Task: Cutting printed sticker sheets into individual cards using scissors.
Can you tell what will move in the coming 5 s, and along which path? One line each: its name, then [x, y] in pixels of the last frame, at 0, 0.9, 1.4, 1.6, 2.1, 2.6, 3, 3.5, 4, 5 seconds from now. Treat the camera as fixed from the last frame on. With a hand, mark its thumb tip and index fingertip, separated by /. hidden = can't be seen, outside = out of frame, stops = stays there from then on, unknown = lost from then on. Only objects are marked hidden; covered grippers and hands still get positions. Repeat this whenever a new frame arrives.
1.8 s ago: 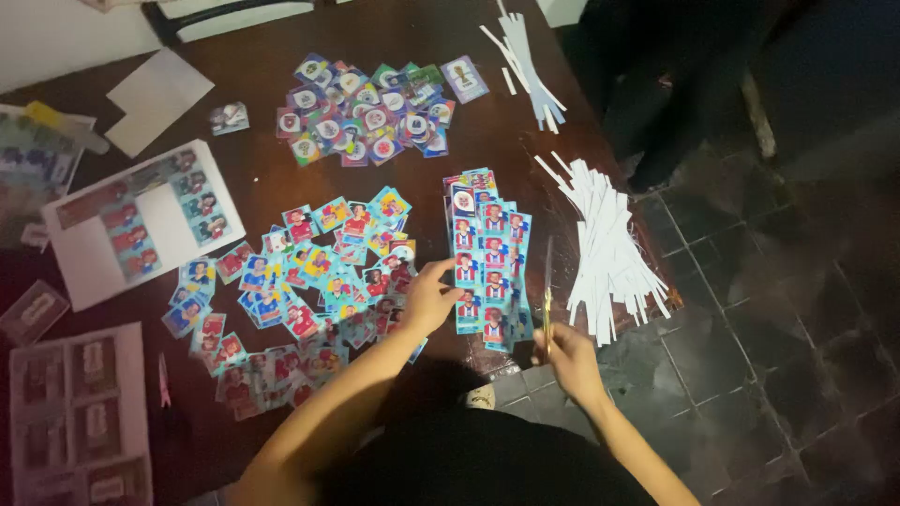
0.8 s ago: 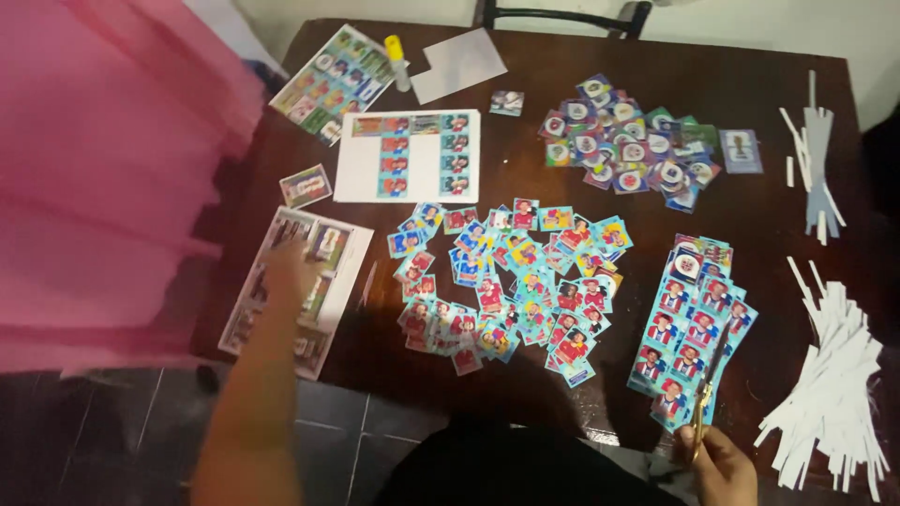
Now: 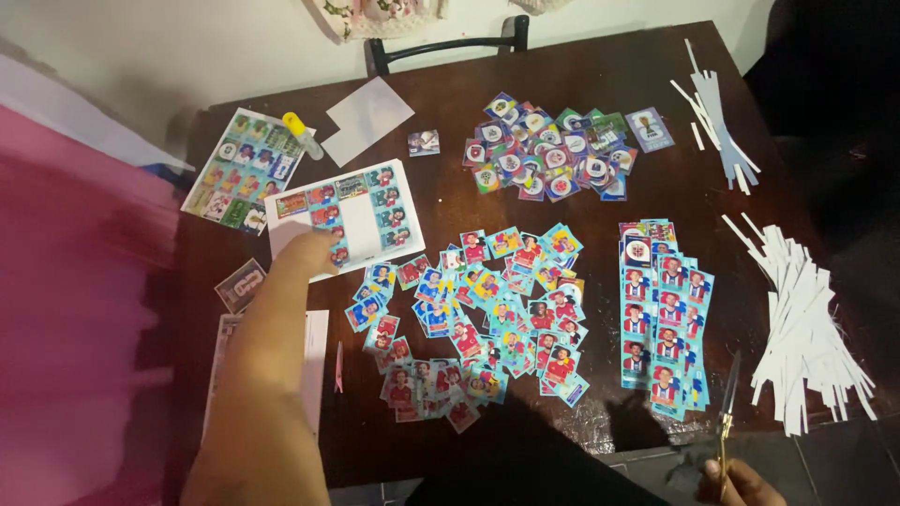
gold-handled scissors: [726, 420] [713, 333] [875, 352] outside outside outside [879, 500] [877, 480] [889, 485] [882, 478]
sticker sheet with orange players and team photo: [345, 221] [529, 289] [678, 346] [797, 361] outside outside outside outside outside outside
left hand: [332, 274]/[334, 241] [484, 277]/[489, 273] [516, 300]/[505, 256] [500, 298]/[496, 223] [623, 330]/[638, 285] [656, 328]/[675, 289] [643, 295]/[656, 249] stops
right hand: [706, 466]/[706, 478] [738, 370]/[669, 371] [780, 391]/[793, 392] [848, 411]/[853, 391] outside outside outside outside outside outside

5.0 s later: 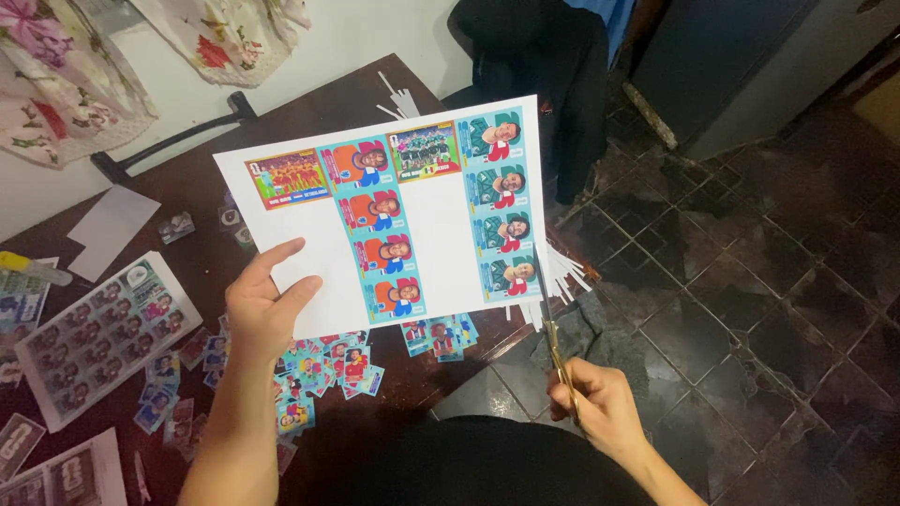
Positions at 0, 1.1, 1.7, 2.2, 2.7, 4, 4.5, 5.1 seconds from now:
gold-handled scissors: [551, 332] [539, 321] [541, 338] [540, 340] [543, 319] [535, 294] [519, 263] [473, 324]
sticker sheet with orange players and team photo: [388, 221] [399, 252] [397, 249] [396, 249] [408, 271] [410, 279] [416, 267] [348, 220]
thin white paper offcut: hidden hidden hidden hidden hidden hidden [525, 271] [476, 283]
left hand: [316, 283]/[303, 244] [322, 302]/[312, 263] [317, 304]/[308, 265] [316, 305]/[306, 266] [326, 315]/[319, 279] [334, 317]/[329, 283] [355, 305]/[350, 272] [297, 287]/[275, 256]
right hand: [551, 389]/[554, 396] [555, 364]/[542, 375] [535, 371]/[536, 375] [532, 366]/[538, 376] [537, 350]/[521, 340] [522, 316]/[522, 325] [511, 283]/[512, 294] [478, 363]/[483, 372]

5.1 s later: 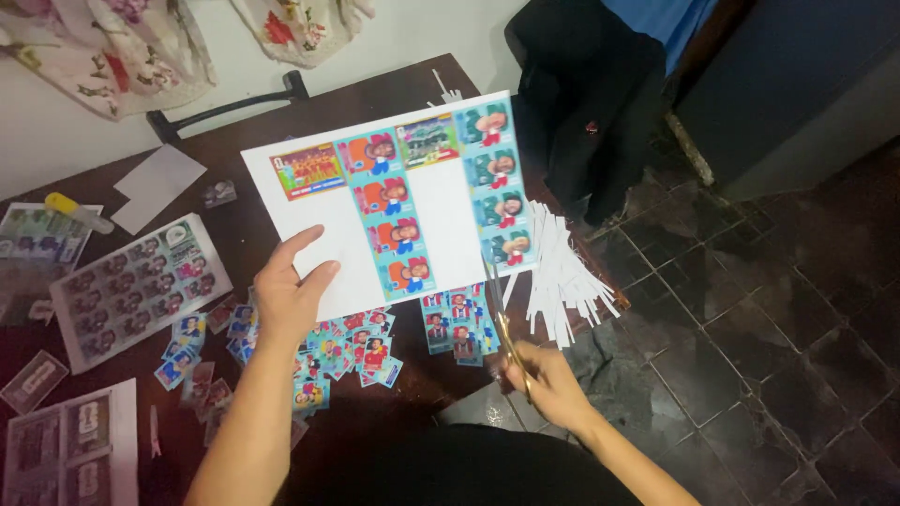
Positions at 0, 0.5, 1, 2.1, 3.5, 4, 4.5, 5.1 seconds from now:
gold-handled scissors: [502, 327] [503, 332] [506, 343] [502, 340] [492, 329] [496, 329] [490, 318] [495, 311]
sticker sheet with orange players and team photo: [394, 207] [396, 215] [394, 215] [382, 217] [401, 254] [398, 251] [399, 258] [408, 278]
left hand: [335, 266]/[319, 232] [326, 281]/[309, 244] [321, 287]/[302, 249] [311, 291]/[291, 251] [326, 312]/[317, 272] [326, 310]/[314, 271] [325, 314]/[314, 275] [335, 324]/[329, 287]
right hand: [504, 368]/[506, 377] [504, 386]/[506, 384] [509, 401]/[509, 396] [498, 398]/[510, 404] [491, 374]/[492, 379] [487, 372]/[500, 381] [482, 370]/[493, 373] [483, 348]/[501, 356]

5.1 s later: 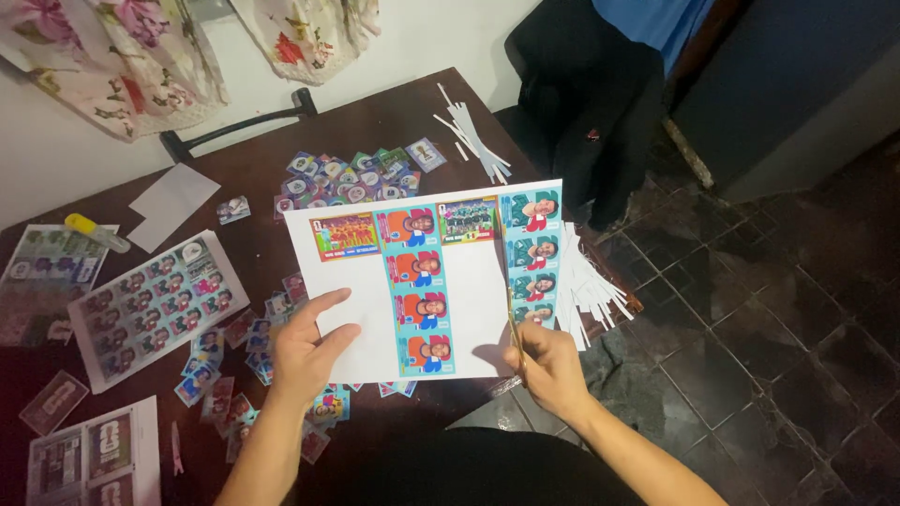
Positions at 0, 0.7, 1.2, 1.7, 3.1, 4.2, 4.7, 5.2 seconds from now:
gold-handled scissors: [512, 315] [505, 319] [488, 303] [505, 326] [508, 335] [503, 335] [489, 328] [494, 325]
sticker sheet with orange players and team photo: [425, 285] [414, 285] [415, 304] [352, 258] [420, 203] [412, 209] [410, 239] [423, 255]
strip of green player stickers: hidden hidden [502, 279] [512, 332] stops
left hand: [355, 332]/[349, 296] [351, 334]/[343, 299] [361, 346]/[355, 313] [323, 306]/[307, 277] [377, 274]/[357, 237] [371, 281]/[351, 242] [364, 301]/[347, 259] [380, 314]/[367, 273]
right hand: [502, 351]/[518, 359] [493, 350]/[501, 357] [479, 332]/[485, 347] [503, 359]/[513, 369] [515, 394]/[521, 393] [514, 396]/[520, 397] [511, 391]/[514, 390] [498, 379]/[504, 380]

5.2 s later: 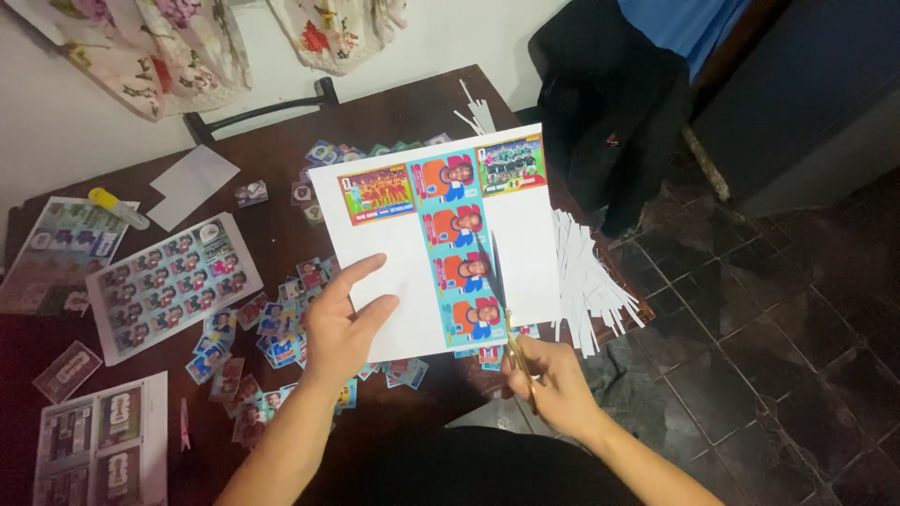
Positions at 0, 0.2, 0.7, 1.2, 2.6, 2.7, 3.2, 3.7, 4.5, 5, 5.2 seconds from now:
sticker sheet with orange players and team photo: [440, 246] [443, 244] [439, 241] [440, 258] [453, 296] [454, 301] [455, 308] [391, 236] [431, 183] stops
white strip with green team photo: hidden hidden hidden hidden hidden hidden [520, 284] [475, 327] stops
left hand: [394, 302]/[384, 261] [396, 301]/[384, 262] [394, 299]/[381, 260] [391, 312]/[380, 274] [407, 340]/[401, 303] [410, 344]/[404, 306] [423, 340]/[420, 306] [380, 277]/[367, 245] [419, 244]/[399, 202] [421, 249]/[401, 205] [424, 251]/[403, 206]
right hand: [509, 374]/[513, 377] [504, 376]/[515, 379] [502, 376]/[513, 382] [498, 375]/[515, 376] [505, 374]/[509, 371] [507, 368]/[509, 368] [492, 338]/[495, 353] [505, 368]/[514, 377] [502, 385]/[509, 383] stops

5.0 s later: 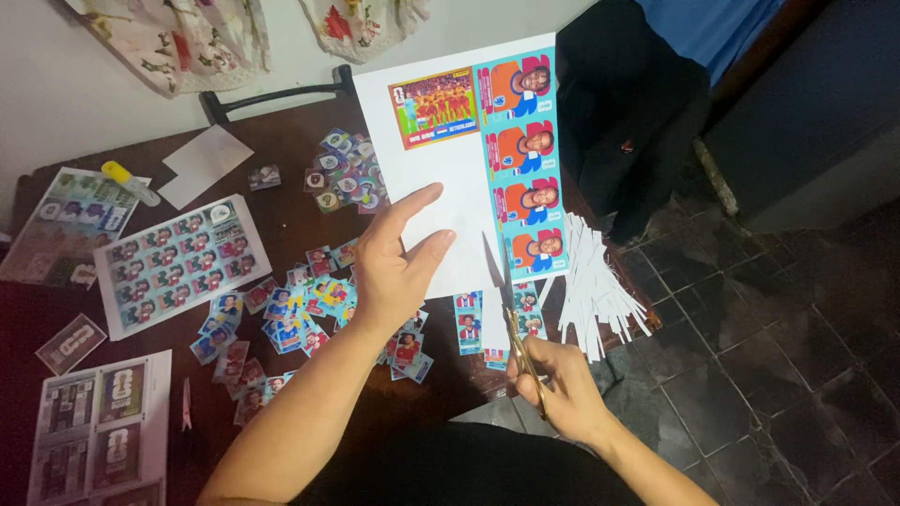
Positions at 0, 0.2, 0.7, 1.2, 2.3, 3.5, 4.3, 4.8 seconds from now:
sticker sheet with orange players and team photo: [467, 171] [470, 172] [467, 173] [465, 170] [496, 231] [488, 257] [496, 289] [498, 286]
left hand: [449, 236]/[433, 190] [452, 237]/[436, 192] [448, 238]/[435, 193] [449, 237]/[433, 193] [472, 282]/[465, 237] [458, 272]/[452, 218] [470, 303]/[468, 249] [468, 301]/[463, 250]

